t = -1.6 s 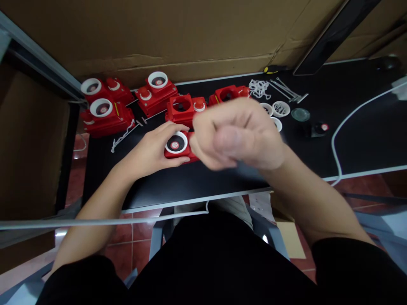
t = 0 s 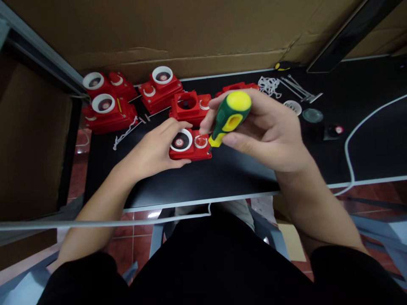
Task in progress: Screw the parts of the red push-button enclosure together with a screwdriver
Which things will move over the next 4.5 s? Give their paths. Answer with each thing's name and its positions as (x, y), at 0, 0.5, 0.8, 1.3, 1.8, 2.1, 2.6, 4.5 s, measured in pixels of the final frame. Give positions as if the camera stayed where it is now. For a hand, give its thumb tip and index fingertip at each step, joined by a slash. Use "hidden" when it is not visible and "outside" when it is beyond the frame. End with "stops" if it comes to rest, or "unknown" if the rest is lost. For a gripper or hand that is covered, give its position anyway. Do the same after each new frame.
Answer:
green and yellow screwdriver: (225, 123) (229, 121) (230, 124) (239, 123) (250, 114) (242, 103) (250, 114) hidden
right hand: (215, 152)/(208, 116) (217, 145)/(214, 121) (210, 148)/(213, 129) (211, 148)/(214, 127) (212, 139)/(216, 120) (218, 146)/(218, 103) (222, 147)/(225, 114) unknown

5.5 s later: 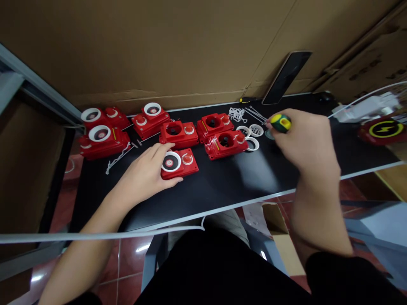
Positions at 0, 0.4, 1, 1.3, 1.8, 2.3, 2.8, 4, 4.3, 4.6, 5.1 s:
green and yellow screwdriver: (279, 124) (284, 117) (232, 179) (217, 171) (230, 171) stops
red enclosure cover with white ring: (179, 163) (179, 163) (175, 160) (155, 140) (139, 127) (138, 128) (144, 130) (149, 133) (156, 137) (173, 151) (187, 164)
black button module with pink centre: (170, 163) (170, 163) (170, 163) (170, 163) (170, 164) (180, 158) (286, 143) (279, 146) stops
left hand: (178, 177)/(175, 148) (176, 177)/(175, 152) (175, 170)/(170, 151) (161, 156)/(146, 132) (145, 138)/(130, 122) (144, 139)/(130, 122) (151, 143)/(136, 127) (155, 145)/(141, 129) (162, 149)/(149, 131) (175, 161)/(163, 138) (186, 177)/(176, 144)
right hand: (268, 129)/(263, 126) (272, 121)/(271, 118) (233, 182)/(223, 172) (212, 175)/(207, 162) (169, 172)/(158, 164) (179, 168)/(167, 163) (290, 145)/(280, 140) (280, 130)/(280, 122) (277, 142)/(282, 132) (270, 147)/(264, 144) (174, 176)/(187, 157)

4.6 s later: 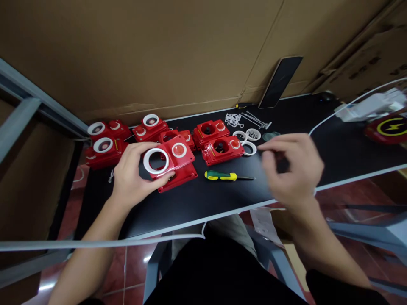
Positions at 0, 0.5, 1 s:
red enclosure cover with white ring: (169, 158) (181, 171) (185, 179)
left hand: (172, 168)/(158, 147) (182, 183)/(169, 153) (186, 191)/(178, 157)
right hand: (262, 152)/(256, 150) (168, 183)/(181, 164) (179, 188)/(177, 174)

